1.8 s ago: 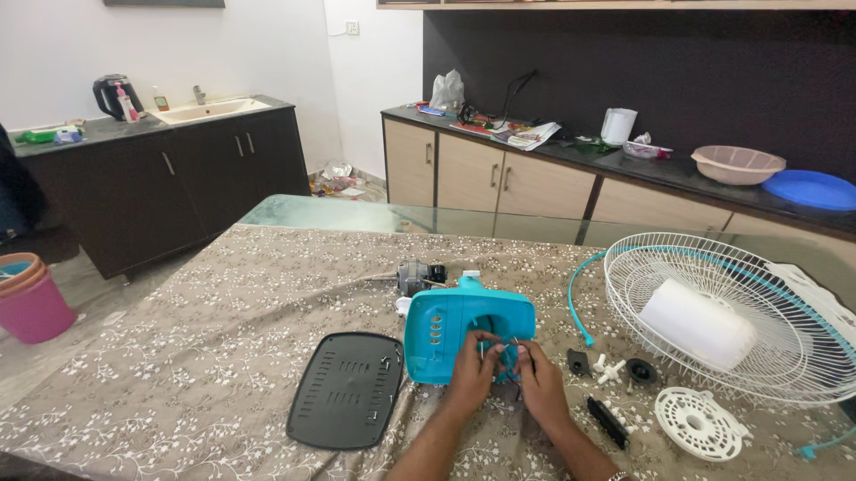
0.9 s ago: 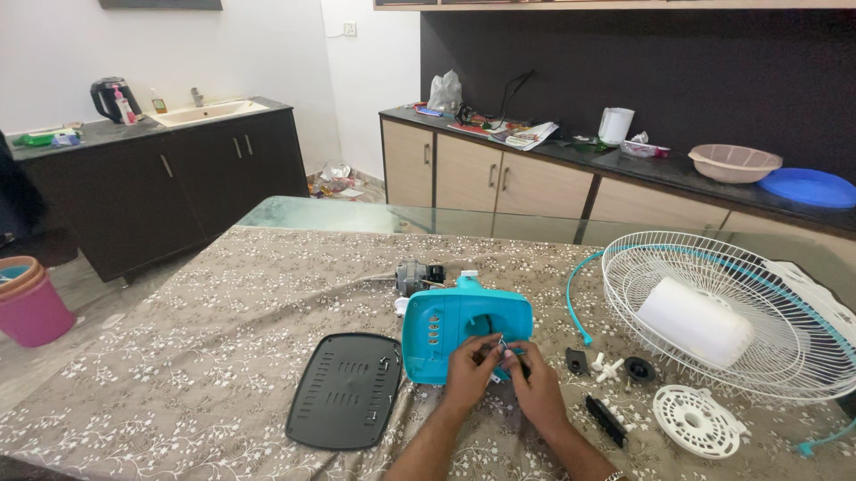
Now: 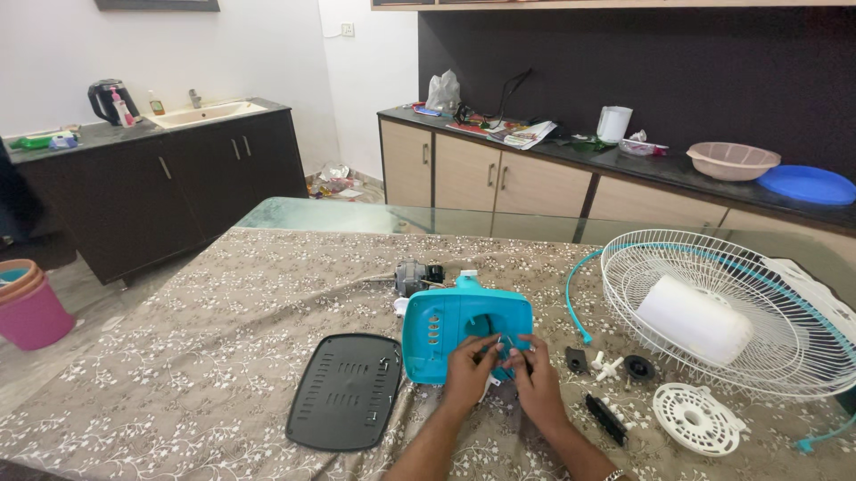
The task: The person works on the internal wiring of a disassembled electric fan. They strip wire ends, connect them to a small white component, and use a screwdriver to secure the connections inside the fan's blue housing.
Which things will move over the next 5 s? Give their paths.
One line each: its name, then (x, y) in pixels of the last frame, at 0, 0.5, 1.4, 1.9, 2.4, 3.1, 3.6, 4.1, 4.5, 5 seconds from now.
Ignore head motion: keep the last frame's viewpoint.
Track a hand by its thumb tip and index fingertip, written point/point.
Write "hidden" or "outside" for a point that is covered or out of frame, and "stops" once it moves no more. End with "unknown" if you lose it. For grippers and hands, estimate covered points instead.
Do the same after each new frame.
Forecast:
green-handled screwdriver: (527, 361) (528, 358) hidden hidden hidden hidden (527, 363) (533, 363) (530, 347) (551, 337)
left hand: (499, 348)/(500, 333) (479, 332)/(485, 329) (496, 341)/(495, 335) (491, 344)/(498, 329) (502, 350)/(500, 340) (500, 350)/(501, 338) (501, 350)/(498, 333) (487, 336)/(490, 331) (512, 365)/(512, 352) (513, 385)/(513, 377)
right hand: (515, 352)/(518, 339) (509, 352)/(512, 343) (516, 352)/(506, 352) (513, 357)/(501, 358) (513, 357)/(504, 355) (511, 358)/(505, 351) (536, 344)/(520, 341) (537, 343)/(526, 340) (529, 349)/(519, 340) (548, 344)/(549, 334)

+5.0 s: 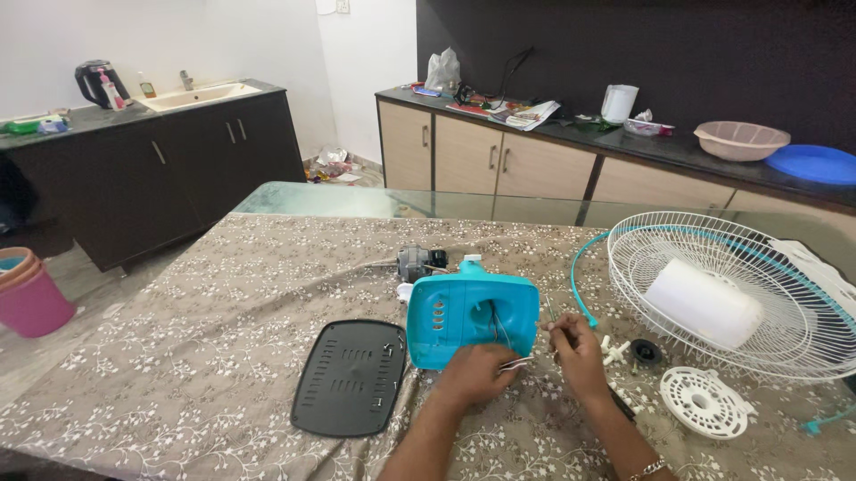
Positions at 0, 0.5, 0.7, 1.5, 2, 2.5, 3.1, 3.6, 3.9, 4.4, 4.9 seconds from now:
green-handled screwdriver: (555, 321) (576, 311) (575, 334) (547, 346) (547, 349) (546, 351) (543, 352) (535, 350) stops
right hand: (553, 328)/(554, 318) (568, 336)/(564, 307) (582, 322)/(562, 324) (557, 324)/(550, 350) (554, 327)/(549, 352) (555, 328)/(549, 355) (553, 328)/(547, 355) (543, 328)/(542, 353) (545, 328)/(540, 352) (539, 324)/(538, 350) (540, 333)/(540, 359)

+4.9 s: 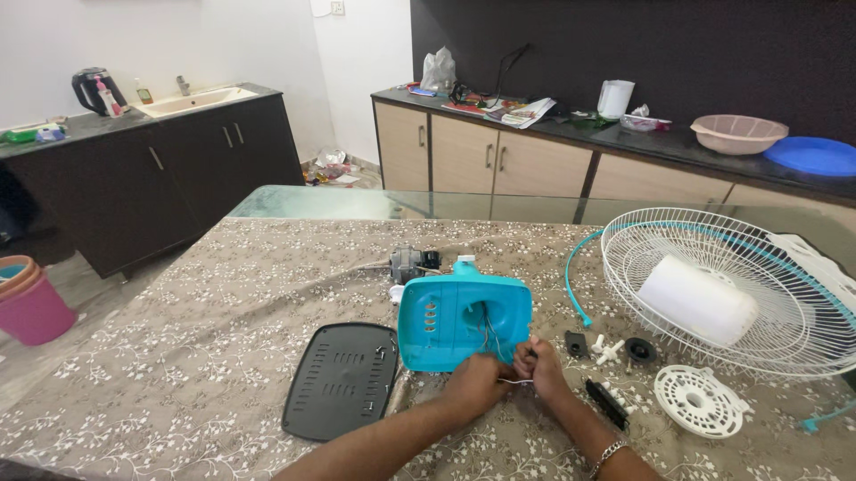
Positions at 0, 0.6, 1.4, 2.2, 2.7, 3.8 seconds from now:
green-handled screwdriver: (528, 354) (561, 341) (544, 343) (525, 355) (520, 352) (562, 348)
left hand: (510, 388)/(517, 378) (515, 384)/(520, 373) (504, 345)/(501, 340) (501, 352)/(499, 341) (502, 348)/(500, 341) (519, 388)/(523, 381)
right hand: (535, 336)/(535, 362) (576, 324)/(560, 351) (526, 338)/(521, 332) (512, 351)/(510, 332) (518, 355)/(515, 334) (578, 327)/(565, 347)

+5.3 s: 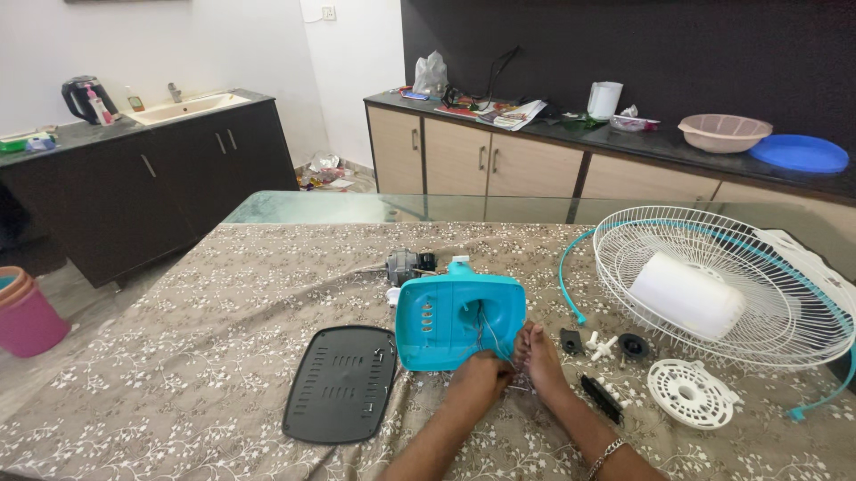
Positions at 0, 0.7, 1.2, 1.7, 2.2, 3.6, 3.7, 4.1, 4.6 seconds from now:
green-handled screwdriver: (524, 349) (526, 352) (510, 359) (543, 343) (541, 336) (524, 344) stops
left hand: (510, 379)/(511, 375) (510, 377)/(508, 374) (501, 383)/(500, 373) (503, 374)/(507, 367) (507, 339)/(503, 332) (508, 379)/(511, 373) stops
right hand: (542, 324)/(531, 346) (535, 332)/(534, 355) (510, 341)/(515, 363) (558, 327)/(542, 349) (527, 330)/(518, 327) (537, 320)/(529, 339) stops

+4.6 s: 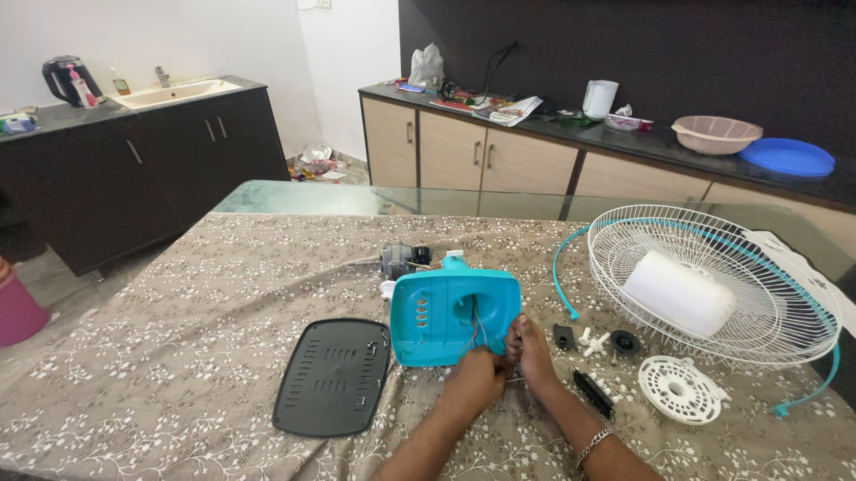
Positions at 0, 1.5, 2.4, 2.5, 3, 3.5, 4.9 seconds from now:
green-handled screwdriver: (516, 339) (521, 343) (517, 344) (517, 343) (517, 345) (512, 349) (538, 341)
left hand: (502, 372)/(504, 368) (500, 373)/(503, 369) (500, 372)/(505, 368) (499, 373)/(506, 368) (501, 373)/(505, 369) (501, 375)/(504, 368) (505, 358)/(505, 344)
right hand: (526, 317)/(520, 336) (530, 319)/(526, 339) (525, 321)/(523, 342) (526, 320)/(523, 342) (525, 321)/(523, 342) (523, 323)/(521, 345) (546, 324)/(534, 337)

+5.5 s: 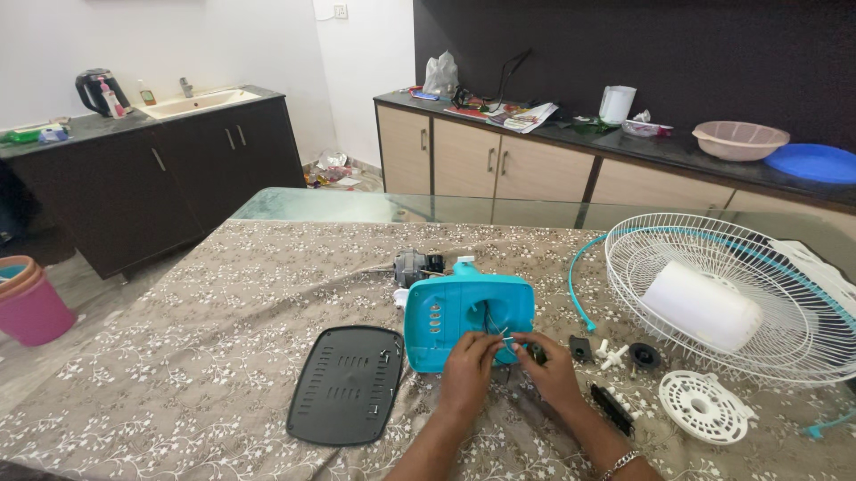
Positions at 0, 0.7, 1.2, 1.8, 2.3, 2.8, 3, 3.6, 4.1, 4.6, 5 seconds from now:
green-handled screwdriver: (534, 353) (534, 356) (535, 350) (532, 351) (532, 353) (529, 361) (528, 359) (522, 369) (534, 353) (557, 345) (552, 347)
left hand: (499, 347)/(498, 337) (501, 349)/(501, 340) (503, 353)/(502, 349) (498, 354)/(499, 348) (500, 354)/(502, 346) (500, 350)/(499, 344) (502, 353)/(500, 345) (499, 351)/(495, 348) (501, 354)/(502, 351) (516, 373)/(520, 369) (521, 385)/(526, 380)
right hand: (516, 348)/(514, 338) (516, 351)/(516, 343) (518, 346)/(515, 349) (513, 350)/(509, 356) (515, 350)/(508, 349) (511, 358)/(515, 346) (513, 355)/(516, 342) (518, 371)/(509, 350) (515, 351)/(513, 348) (565, 323)/(547, 330) (566, 322)/(552, 346)

